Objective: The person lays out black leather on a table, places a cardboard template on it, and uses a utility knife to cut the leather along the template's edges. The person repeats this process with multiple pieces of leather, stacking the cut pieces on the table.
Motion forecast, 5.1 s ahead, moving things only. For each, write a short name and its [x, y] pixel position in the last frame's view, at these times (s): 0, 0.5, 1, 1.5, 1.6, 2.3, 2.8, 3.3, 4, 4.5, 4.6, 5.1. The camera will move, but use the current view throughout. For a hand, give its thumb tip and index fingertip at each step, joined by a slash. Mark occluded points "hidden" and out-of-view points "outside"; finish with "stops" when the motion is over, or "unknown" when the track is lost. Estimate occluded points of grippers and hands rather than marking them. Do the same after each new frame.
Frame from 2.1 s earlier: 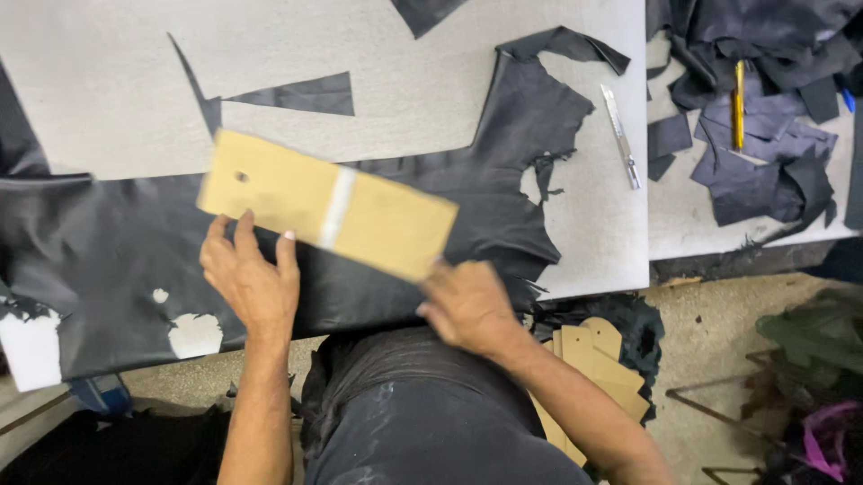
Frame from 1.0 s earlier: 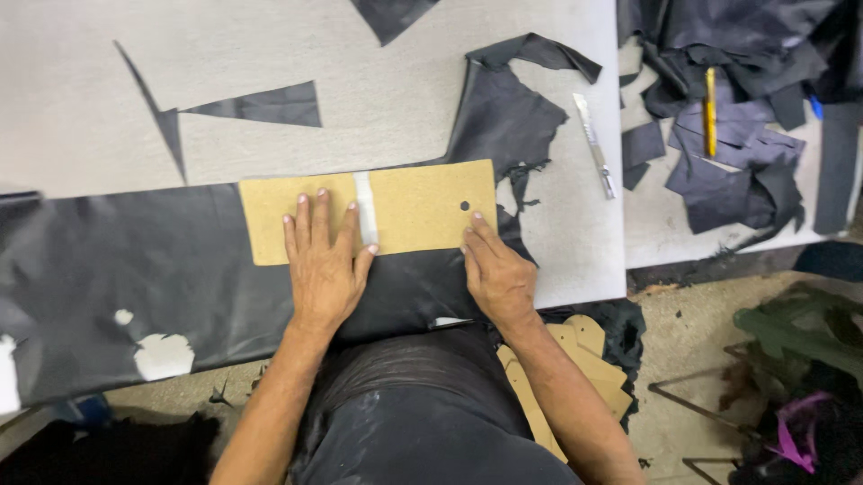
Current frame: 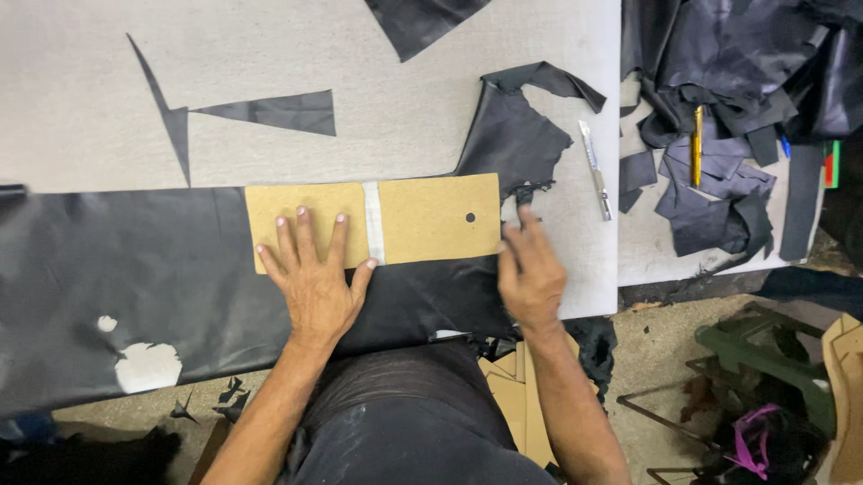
silver utility knife: [595, 170] [595, 162] [434, 180] [536, 207] [511, 205] [515, 305] [492, 264] [486, 269] [289, 233] [295, 309] [300, 289] [440, 270]
left hand: [379, 264]/[345, 219] [456, 261]/[429, 209] [446, 259]/[412, 206] [478, 251]/[475, 200] [488, 250]/[487, 195] [443, 231]/[457, 205] [282, 291]/[291, 208] [292, 272]/[300, 209] [355, 208]/[344, 205] [311, 232]/[380, 207] [304, 235]/[379, 208] [282, 226]/[363, 213]
right hand: [515, 240]/[520, 217] [590, 172]/[589, 152] [416, 201]/[395, 173] [533, 211]/[532, 189] [515, 216]/[516, 193] [501, 315]/[509, 299] [479, 264]/[500, 248] [476, 267]/[495, 252] [276, 223]/[288, 221] [296, 311]/[292, 295] [309, 304]/[292, 282] [423, 285]/[404, 263]

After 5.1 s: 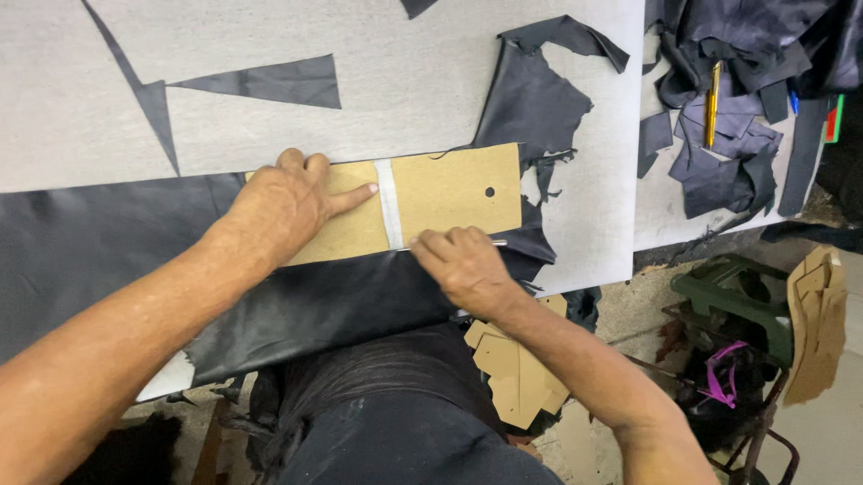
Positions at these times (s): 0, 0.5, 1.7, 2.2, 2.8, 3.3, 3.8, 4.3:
silver utility knife: [458, 245] [595, 202] [613, 175] stops
rectangular dark leather panel: [418, 7] [418, 7] [393, 213] [399, 212] [440, 77] [422, 32] outside outside
rectangular black leather panel: hidden hidden [321, 178] [405, 247] [448, 42] [426, 31] [441, 15] outside
left hand: [286, 207]/[371, 188] [338, 253]/[365, 177] [309, 208]/[312, 198] [300, 188]/[263, 167] [318, 88]/[301, 63] [301, 82]/[260, 37] [317, 16]/[323, 5] [367, 35]/[363, 17]
right hand: [440, 262]/[419, 240] [583, 210]/[577, 194] [515, 197]/[509, 193] [480, 215]/[500, 204] [553, 56]/[565, 30] [536, 7]/outside outside outside

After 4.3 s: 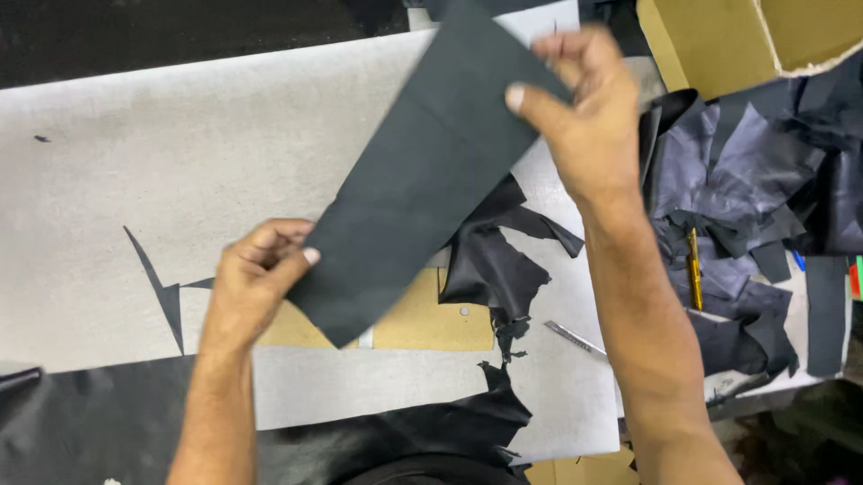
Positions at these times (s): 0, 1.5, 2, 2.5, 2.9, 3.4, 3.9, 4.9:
tan cardboard template with white tape: [375, 321] [375, 321] [325, 361] [378, 363] [772, 306] [738, 286] stops
silver utility knife: [580, 342] [580, 342] [580, 342] [580, 342] [580, 342] [590, 342] [562, 374] [315, 380]
large black leather hide with holes: [155, 424] [155, 424] [155, 424] [155, 424] [155, 424] [155, 424] [155, 424] [119, 442]
left hand: [330, 253]/[331, 233] [375, 187]/[374, 136] [271, 358]/[262, 337] [340, 416]/[329, 370] [383, 479]/[388, 438] outside/[342, 458] [349, 478]/[349, 443] [156, 479]/[114, 459]
right hand: [502, 104]/[519, 60] [594, 180]/[593, 156] [505, 398]/[503, 388] [452, 439]/[453, 390] [781, 357]/[851, 338] [593, 345]/[592, 327] [576, 378]/[554, 359] [317, 388]/[336, 354]

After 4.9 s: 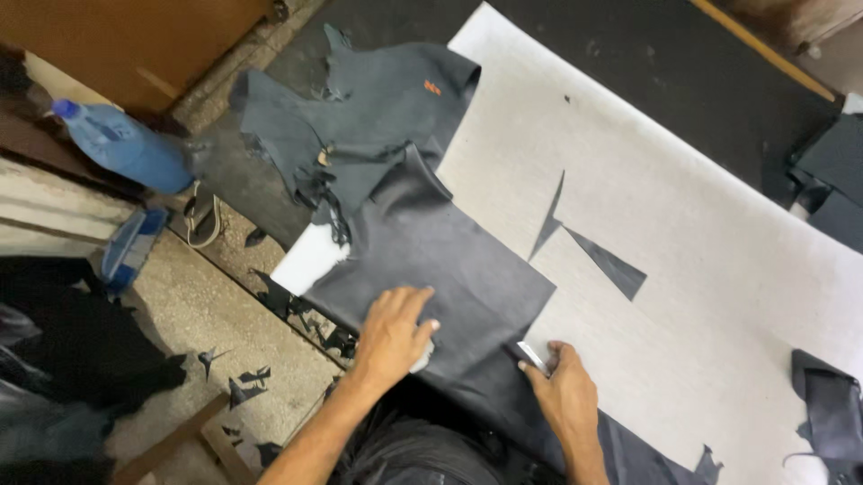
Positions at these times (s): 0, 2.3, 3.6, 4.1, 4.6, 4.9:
tan cardboard template with white tape: outside outside outside outside [852, 482] outside
silver utility knife: [537, 360] [539, 370] outside outside stops
large black leather hide with holes: [438, 283] [502, 15] hidden hidden hidden hidden
left hand: [435, 327]/[429, 290] [494, 102]/[520, 67] unknown
right hand: [530, 366]/[556, 356] [548, 356]/[550, 355] outside outside outside outside

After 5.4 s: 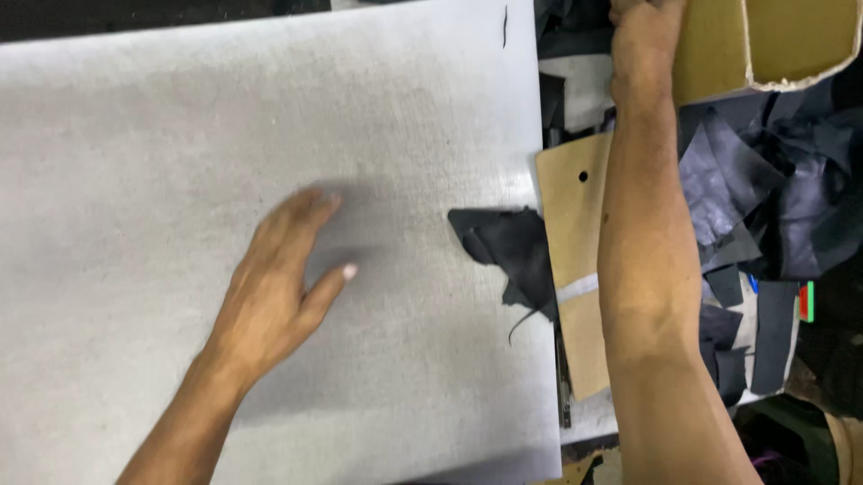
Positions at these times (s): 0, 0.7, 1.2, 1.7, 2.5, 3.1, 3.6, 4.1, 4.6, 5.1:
stack of dark leather pieces: [566, 20] [566, 20] [566, 20] [566, 20] outside outside outside outside outside outside
pointed black leather scrap: hidden outside [659, 61] [618, 125] stops
left hand: [346, 276]/[329, 209] outside outside outside outside outside [205, 102]/[193, 5] outside outside outside
right hand: outside [572, 36]/[577, 20] [682, 92]/[672, 84] outside/[546, 12] outside outside [356, 49]/outside outside outside/[76, 468] [242, 435]/[239, 432]

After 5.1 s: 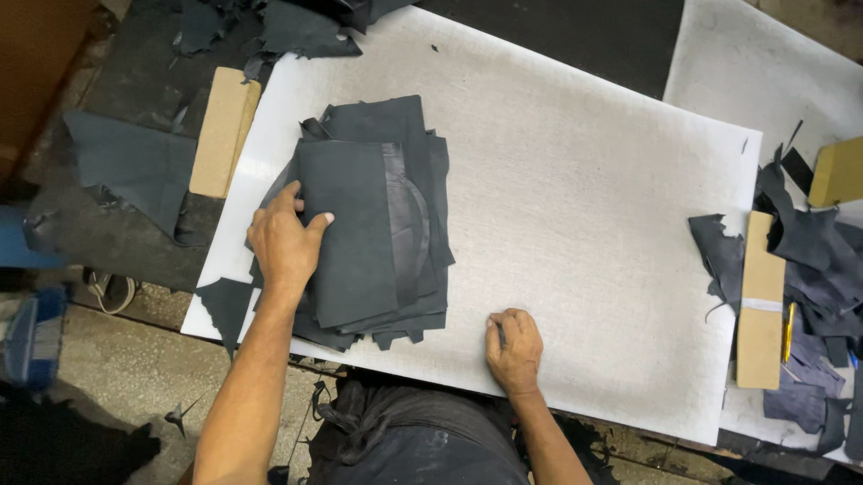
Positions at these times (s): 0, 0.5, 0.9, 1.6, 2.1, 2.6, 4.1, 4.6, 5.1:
long dark leather sleeve panels with orange marking: [357, 232] [398, 209] [581, 273] [546, 341] [527, 345] [522, 348] [537, 363] outside [634, 227]
left hand: [327, 220]/[291, 185] [380, 192]/[368, 170] [584, 347]/[595, 318] [513, 407]/[524, 390] [498, 302]/[512, 268] [502, 272]/[491, 259] [550, 399]/[551, 379] [555, 441]/[562, 428] [529, 320]/[519, 306]
right hand: [492, 323]/[494, 319] [491, 322]/[492, 318] [493, 377]/[492, 370] [590, 389]/[594, 381] [565, 316]/[579, 285] [563, 309]/[564, 282] [613, 419]/[619, 385] outside [725, 72]/[719, 74]

